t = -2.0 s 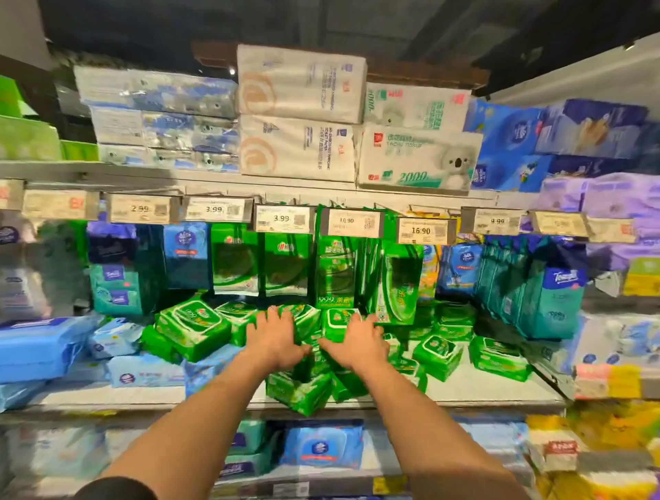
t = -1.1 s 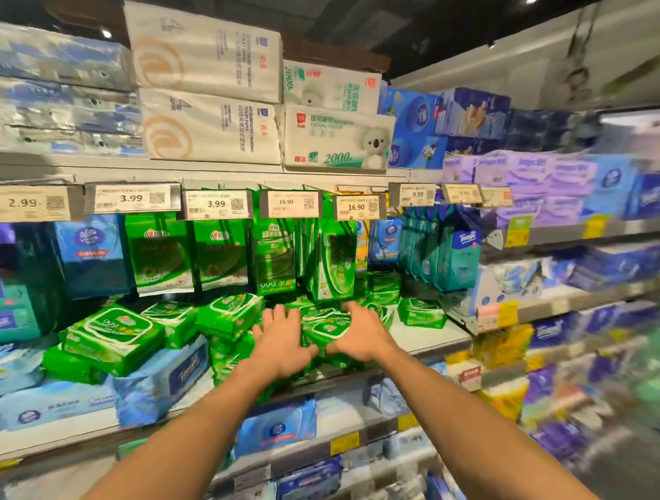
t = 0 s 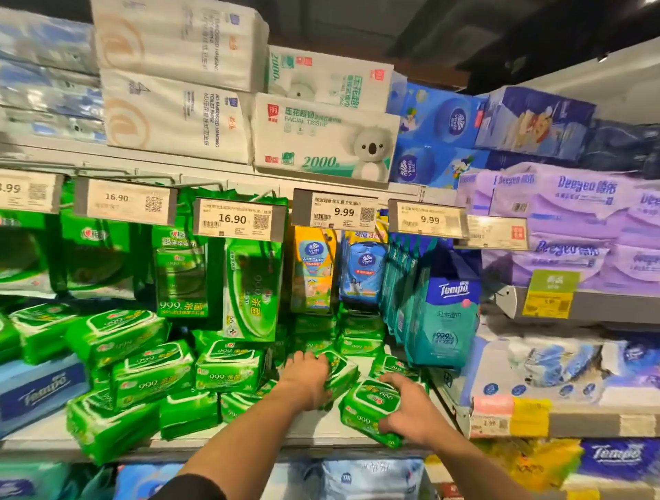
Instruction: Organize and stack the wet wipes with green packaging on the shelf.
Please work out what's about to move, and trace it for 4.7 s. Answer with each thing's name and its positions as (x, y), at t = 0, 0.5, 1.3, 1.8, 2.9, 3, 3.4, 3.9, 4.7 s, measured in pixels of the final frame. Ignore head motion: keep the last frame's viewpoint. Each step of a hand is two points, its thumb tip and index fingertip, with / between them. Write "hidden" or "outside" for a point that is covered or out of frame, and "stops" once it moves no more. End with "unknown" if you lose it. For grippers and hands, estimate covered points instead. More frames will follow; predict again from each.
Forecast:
small green wet wipes pack: (372, 410) (368, 402) (367, 402) (375, 403) (340, 402) (341, 402) (338, 369) (324, 349) (324, 348)
small green wet wipes pack: (334, 374) (318, 359) (317, 357) (314, 362) stops
small green wet wipes pack: (400, 369) (400, 369) (400, 369) (394, 371) (358, 354) (357, 353) (361, 348) (360, 360) (359, 358)
left hand: (328, 391)/(317, 359) (316, 380)/(348, 348) (327, 375)/(343, 347) (365, 425)/(361, 368) (326, 423)/(328, 369) (325, 423)/(327, 372) (332, 386)/(323, 343) (311, 360)/(311, 321) (319, 353)/(327, 314)
right hand: (380, 434)/(377, 379) (374, 418)/(360, 374) (378, 419)/(366, 373) (403, 398)/(398, 383) (358, 368)/(359, 340) (362, 369)/(357, 340) (367, 361)/(361, 326) (359, 375)/(355, 335) (352, 374)/(356, 337)

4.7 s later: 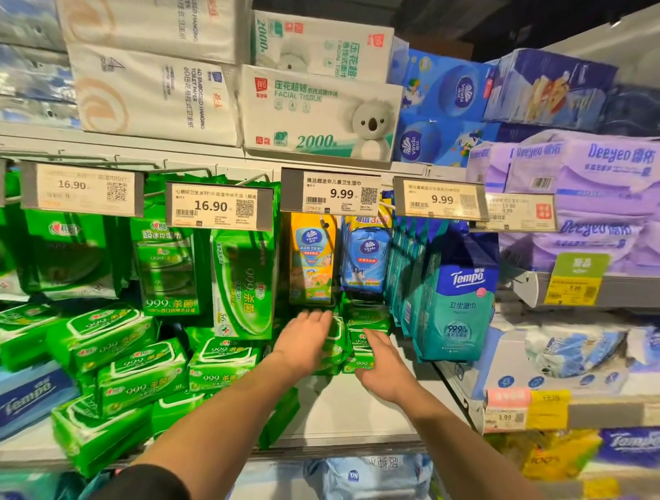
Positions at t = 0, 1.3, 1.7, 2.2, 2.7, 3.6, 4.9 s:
small green wet wipes pack: (327, 342) (313, 329) stops
small green wet wipes pack: (364, 353) (368, 350) (368, 350) (370, 351) (358, 369) stops
small green wet wipes pack: (278, 414) (278, 414) (278, 414) (278, 414) (278, 414) (270, 411) (363, 350)
small green wet wipes pack: (224, 364) (224, 364) (224, 364) (224, 364) (233, 362) (237, 364) (273, 384)
left hand: (321, 348)/(328, 307) (279, 353)/(288, 309) (283, 363)/(292, 328) (294, 372)/(300, 340) (260, 402)/(259, 369) (221, 403)/(212, 368) (285, 414)/(274, 367)
right hand: (357, 370)/(361, 330) (306, 344)/(330, 299) (309, 347)/(336, 310) (334, 372)/(351, 328) (301, 423)/(317, 380) (258, 432)/(281, 367) (366, 373)/(362, 324)

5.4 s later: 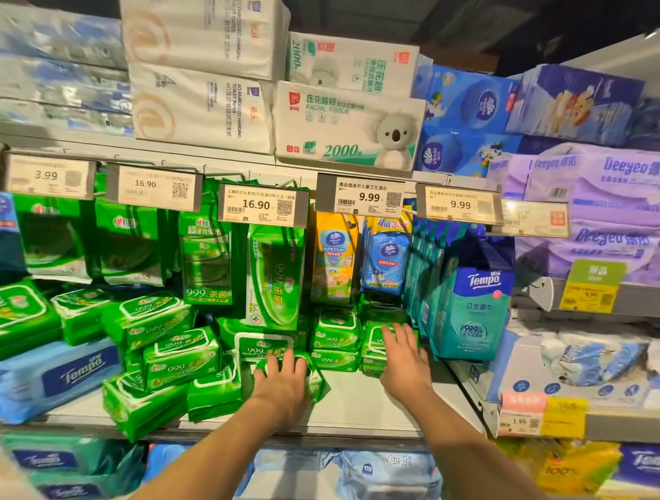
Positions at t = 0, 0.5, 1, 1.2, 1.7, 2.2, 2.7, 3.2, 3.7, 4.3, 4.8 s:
small green wet wipes pack: (294, 376) (292, 378) (296, 378) (295, 379) (285, 381) (283, 380) (286, 383) (286, 384) (298, 400) (383, 391) (420, 397)
small green wet wipes pack: (147, 320) (147, 320) (147, 320) (147, 320) (147, 320) (152, 318) (164, 318) (170, 329) (188, 342) (284, 385) (360, 397)
left hand: (309, 396)/(297, 361) (312, 394)/(298, 363) (305, 395)/(296, 358) (294, 401)/(290, 359) (236, 373)/(230, 336) (144, 350)/(128, 319) (169, 330)/(140, 293) (170, 346)/(145, 315) (189, 361)/(171, 317) (286, 406)/(277, 355) (364, 419)/(349, 375)
right hand: (391, 368)/(385, 325) (390, 356)/(375, 315) (389, 348)/(374, 310) (380, 350)/(374, 309) (282, 387)/(287, 352) (281, 407)/(269, 356) (302, 402)/(274, 361) (292, 409)/(276, 371) (309, 412)/(287, 377) (392, 412)/(362, 360) (436, 416)/(402, 370)

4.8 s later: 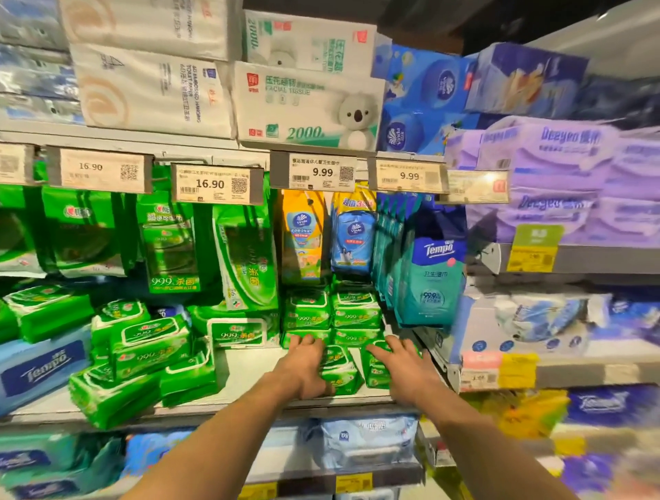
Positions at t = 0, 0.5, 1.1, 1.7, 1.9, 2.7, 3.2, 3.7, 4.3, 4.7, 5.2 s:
small green wet wipes pack: (387, 363) (404, 359) (404, 356) (406, 354) (412, 350) (421, 350) stops
small green wet wipes pack: (332, 369) (365, 358) (366, 351) (363, 351) (359, 351) (356, 356) stops
small green wet wipes pack: (151, 345) (151, 345) (151, 345) (151, 345) (151, 345) (157, 343) (157, 344) (185, 363) (200, 364) (205, 365) (230, 373)
small green wet wipes pack: (189, 374) (189, 374) (189, 374) (189, 374) (189, 374) (188, 380) (194, 372) (258, 370) (288, 368) (291, 368) (296, 364)
left hand: (337, 389)/(322, 350) (372, 375)/(356, 343) (370, 367)/(361, 330) (368, 370)/(358, 329) (355, 371)/(340, 324) (146, 355)/(134, 311) (157, 366)/(139, 317) (180, 365)/(167, 331) (196, 365)/(185, 324) (198, 368)/(197, 332) (219, 390)/(232, 338)
right hand: (404, 380)/(371, 341) (420, 373)/(399, 334) (418, 364)/(399, 328) (418, 369)/(400, 326) (402, 366)/(392, 323) (153, 392)/(194, 355) (157, 395)/(203, 352) (260, 383)/(267, 345) (266, 333)/(308, 327) (307, 372)/(271, 329) (291, 390)/(292, 333)

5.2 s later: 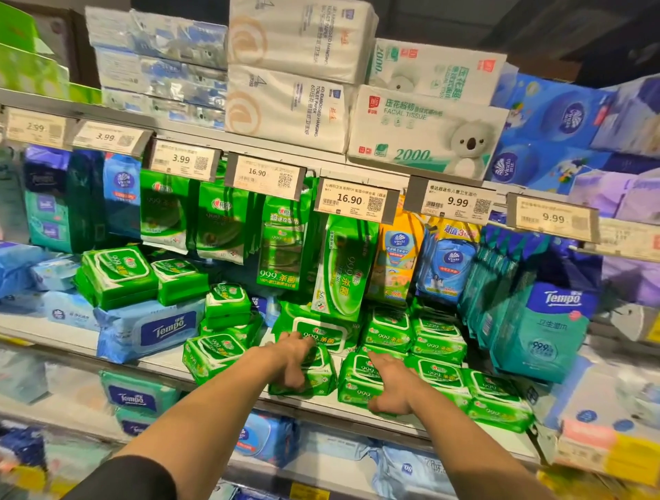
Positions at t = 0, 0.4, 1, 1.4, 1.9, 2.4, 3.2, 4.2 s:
small green wet wipes pack: (497, 400) (497, 400) (497, 400) (497, 400) (497, 400) (490, 402) (489, 408) (496, 417)
small green wet wipes pack: (306, 371) (307, 372) (369, 376) (383, 374) stops
small green wet wipes pack: (368, 379) (382, 370) (434, 350) (438, 365) (437, 365) (437, 376) stops
left hand: (298, 386)/(313, 339) (314, 387)/(317, 349) (377, 395)/(380, 348) (392, 390)/(398, 353) (392, 388)/(397, 354) (392, 389)/(399, 354) (392, 390)/(391, 354) (228, 358)/(220, 326)
right hand: (365, 404)/(370, 348) (385, 394)/(380, 332) (444, 372)/(433, 317) (445, 384)/(430, 333) (443, 381)/(439, 337) (493, 399)/(489, 381) (477, 401)/(495, 379) (271, 384)/(290, 359)

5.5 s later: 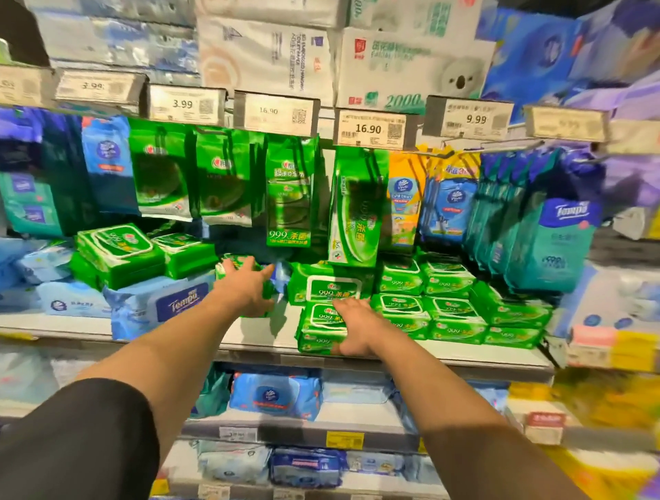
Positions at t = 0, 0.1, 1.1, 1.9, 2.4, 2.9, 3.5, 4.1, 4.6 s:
small green wet wipes pack: (400, 314) (400, 314) (453, 313) stops
small green wet wipes pack: (326, 328) (327, 327) (402, 318) stops
small green wet wipes pack: (243, 274) (241, 273) (245, 270) (242, 272) (270, 279) (369, 296) (405, 292) (399, 293) (399, 293)
left hand: (276, 301)/(271, 265) (280, 298)/(270, 272) (270, 282)/(253, 269) (272, 287)/(222, 265) (282, 300)/(250, 275) (350, 322)/(349, 279) (392, 303)/(405, 274) (367, 320)/(358, 279) (231, 303)/(235, 283)
right hand: (335, 348)/(333, 297) (328, 349)/(329, 298) (441, 315)/(427, 273) (426, 306)/(424, 270) (414, 305)/(416, 263) (423, 308)/(425, 265) (438, 317)/(442, 270) (422, 323)/(436, 273) (303, 321)/(316, 299)

